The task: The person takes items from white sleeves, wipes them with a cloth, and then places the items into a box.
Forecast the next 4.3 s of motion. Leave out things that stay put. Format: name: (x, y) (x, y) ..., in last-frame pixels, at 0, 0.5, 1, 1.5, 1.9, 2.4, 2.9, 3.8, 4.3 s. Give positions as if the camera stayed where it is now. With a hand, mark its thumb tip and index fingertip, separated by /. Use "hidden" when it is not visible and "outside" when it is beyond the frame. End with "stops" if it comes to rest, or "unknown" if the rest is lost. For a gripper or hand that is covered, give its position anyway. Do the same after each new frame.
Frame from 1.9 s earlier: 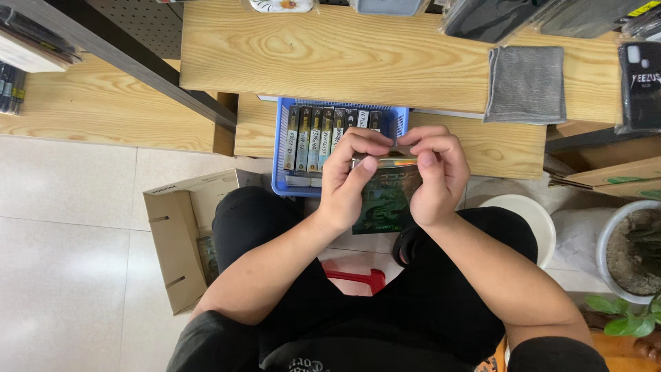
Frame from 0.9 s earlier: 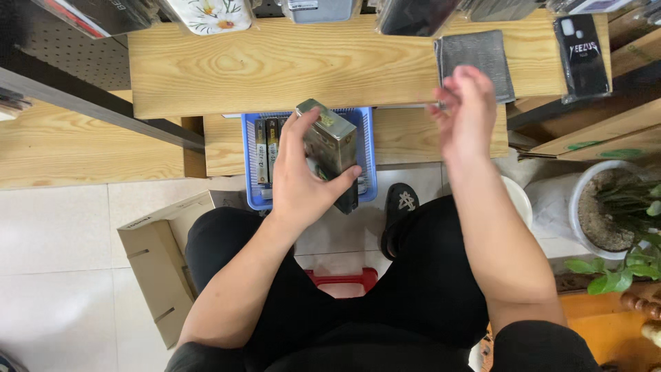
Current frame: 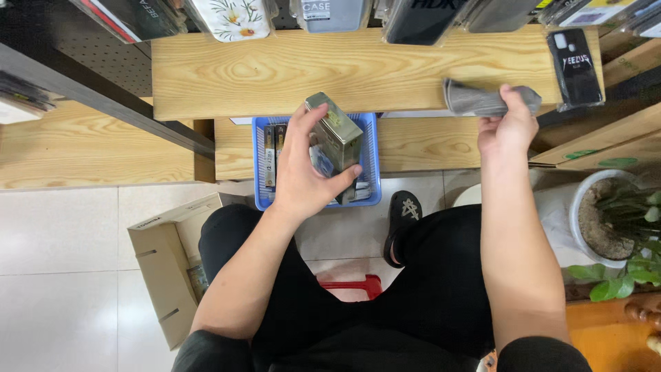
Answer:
green holographic screen protector box: (335, 145) (335, 174) (340, 183) (343, 191) (365, 195) (323, 172) (335, 222) (360, 206) (358, 202)
gray cleaning cloth: (487, 99) (345, 145) (359, 155) (363, 153) (380, 145) (361, 151) (340, 159) (375, 148) (371, 140)
left hand: (358, 169)/(324, 108) (365, 195)/(325, 123) (365, 202)/(340, 137) (368, 209)/(359, 151) (372, 232)/(368, 158) (299, 164)/(323, 136) (316, 157)/(355, 156) (375, 222)/(355, 167) (369, 221)/(356, 165)
right hand: (500, 85)/(520, 93) (366, 188)/(350, 168) (408, 209)/(372, 181) (410, 220)/(374, 190) (414, 167)/(378, 147) (383, 231)/(357, 193) (328, 218)/(326, 161) (411, 167)/(362, 144) (390, 138)/(398, 146)

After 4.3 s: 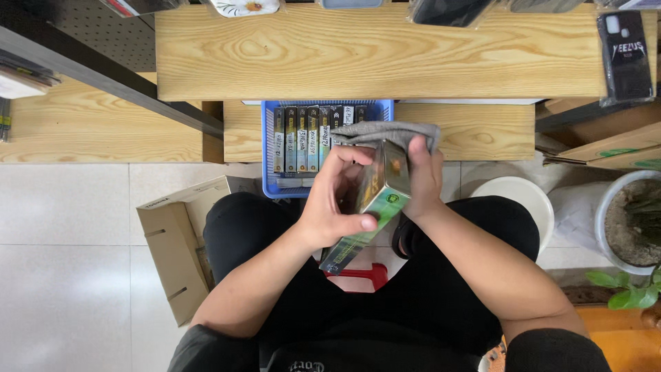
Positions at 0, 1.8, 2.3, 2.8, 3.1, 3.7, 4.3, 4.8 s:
green holographic screen protector box: (370, 205) (387, 217) (131, 186) (196, 161) (202, 181) (233, 205) stops
gray cleaning cloth: (387, 134) (451, 92) (425, 135) (405, 167) (400, 176) (403, 172) (395, 171) (395, 169)
left hand: (380, 229)/(370, 162) (395, 211)/(394, 147) (129, 199)/(85, 168) (193, 171)/(187, 159) (195, 187)/(191, 180) (221, 199)/(220, 193) (241, 214)/(225, 199) (239, 212)/(221, 202)
right hand: (409, 134)/(417, 139) (500, 62)/(458, 42) unknown

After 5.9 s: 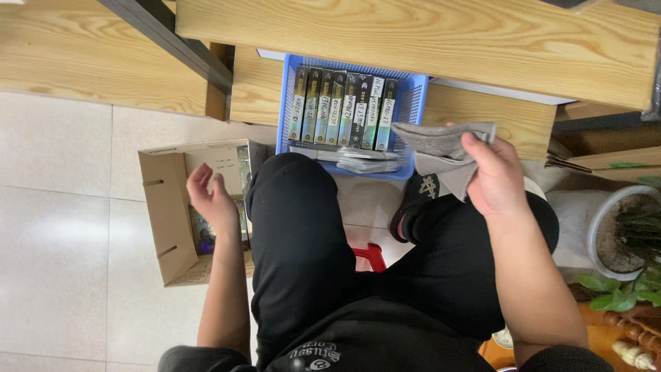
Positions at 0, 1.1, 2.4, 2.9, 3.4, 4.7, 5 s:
gray cleaning cloth: (442, 151) (454, 132) (477, 184) (444, 169) (551, 133) (539, 127) (530, 125)
holographic screen protector box labeled 16 PRO-17: (386, 116) (386, 116) (386, 116) (386, 116) (386, 116) (417, 151) (426, 119)
left hand: (217, 177)/(202, 165) (445, 128)/(436, 123) (462, 173)/(462, 166) (455, 168)/(458, 163) (432, 152)/(418, 149) (436, 157)/(431, 143) (430, 102)/(427, 70)
right hand: (461, 133)/(460, 127) (479, 151)/(491, 143) (477, 168)/(485, 140) (446, 177)/(454, 169) (564, 114)/(566, 116) (553, 114)/(560, 133) (532, 122)/(527, 123)

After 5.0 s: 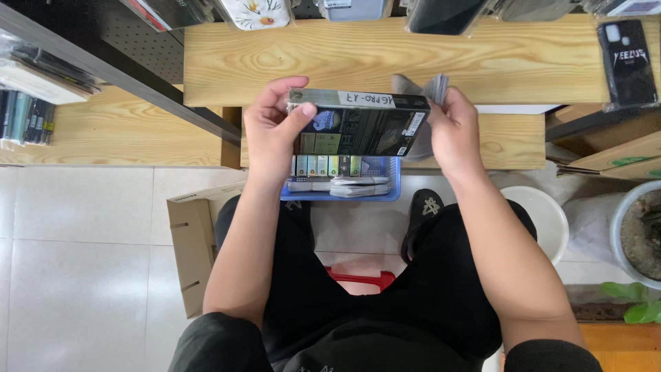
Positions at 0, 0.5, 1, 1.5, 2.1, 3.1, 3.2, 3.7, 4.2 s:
gray cleaning cloth: (426, 100) (419, 110) (336, 157) (364, 154) (322, 199) (336, 183) (345, 177) (374, 141) (346, 164)
holographic screen protector box labeled 16 PRO-17: (356, 123) (313, 106) (301, 131) (245, 114) (223, 97) (290, 106) (259, 82) (300, 139) (278, 109)
left hand: (313, 106)/(303, 82) (290, 85)/(293, 73) (308, 117)/(308, 101) (297, 139)/(306, 71) (286, 140)/(297, 71) (290, 124)/(333, 114) (315, 127)/(356, 126) (358, 157)/(385, 143) (268, 99)/(316, 92)
right hand: (425, 97)/(422, 100) (395, 120)/(410, 108) (348, 194)/(351, 188) (356, 204)/(359, 171) (317, 242)/(291, 209) (314, 232)/(303, 191) (317, 229)/(312, 181) (372, 170)/(379, 113) (370, 213)/(338, 169)

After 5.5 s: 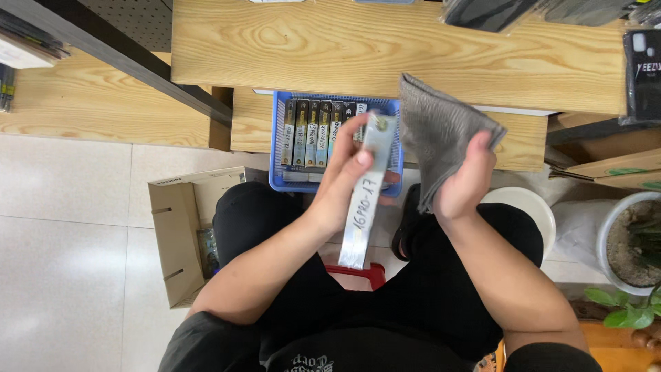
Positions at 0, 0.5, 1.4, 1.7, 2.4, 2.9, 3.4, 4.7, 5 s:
gray cleaning cloth: (441, 134) (370, 199) (357, 236) (405, 159) (349, 240) (400, 166) (434, 148) (429, 138) (431, 138)
holographic screen protector box labeled 16 PRO-17: (367, 191) (364, 187) (354, 172) (368, 215) (350, 169) (366, 214) (363, 190) (381, 202) (357, 173)
left hand: (366, 153)/(374, 114) (350, 135)/(362, 111) (332, 119)/(337, 98) (375, 156)/(377, 126) (327, 115)/(326, 89) (373, 155)/(376, 122) (368, 141)/(360, 111) (408, 209)/(377, 109) (346, 156)/(363, 104)
right hand: (474, 136)/(467, 125) (384, 248)/(351, 210) (369, 285)/(336, 246) (417, 200)/(387, 158) (356, 278)/(326, 246) (408, 198)/(385, 155) (455, 171)/(428, 124) (446, 141)/(444, 136) (469, 153)/(449, 137)

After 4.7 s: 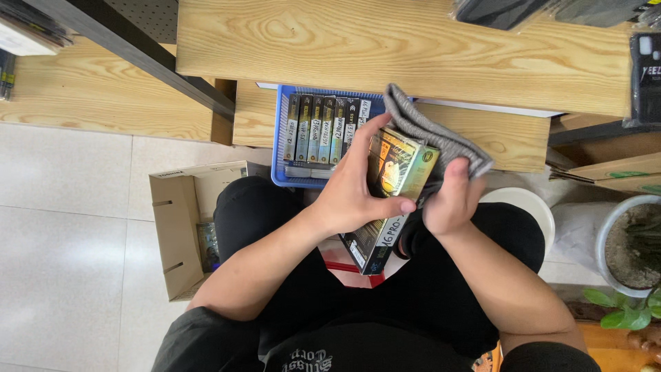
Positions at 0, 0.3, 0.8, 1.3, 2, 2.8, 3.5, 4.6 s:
gray cleaning cloth: (439, 136) (439, 137) (394, 195) (446, 132) (408, 162) (370, 209) (439, 150) (422, 174)
holographic screen protector box labeled 16 PRO-17: (390, 198) (366, 169) (324, 122) (386, 162) (358, 148) (312, 112) (379, 170) (370, 154)
left hand: (418, 206)/(388, 105) (357, 151)/(374, 101) (298, 97)/(318, 85) (373, 140)/(380, 104) (340, 120)/(350, 94) (282, 79)/(315, 79) (367, 132)/(376, 108) (348, 134)/(360, 106)
right hand: (457, 140)/(453, 135) (478, 152)/(457, 137) (410, 224)/(385, 171) (438, 164)/(440, 102) (404, 205)/(407, 138) (386, 265)/(357, 211) (449, 174)/(431, 123) (430, 194)/(414, 137)

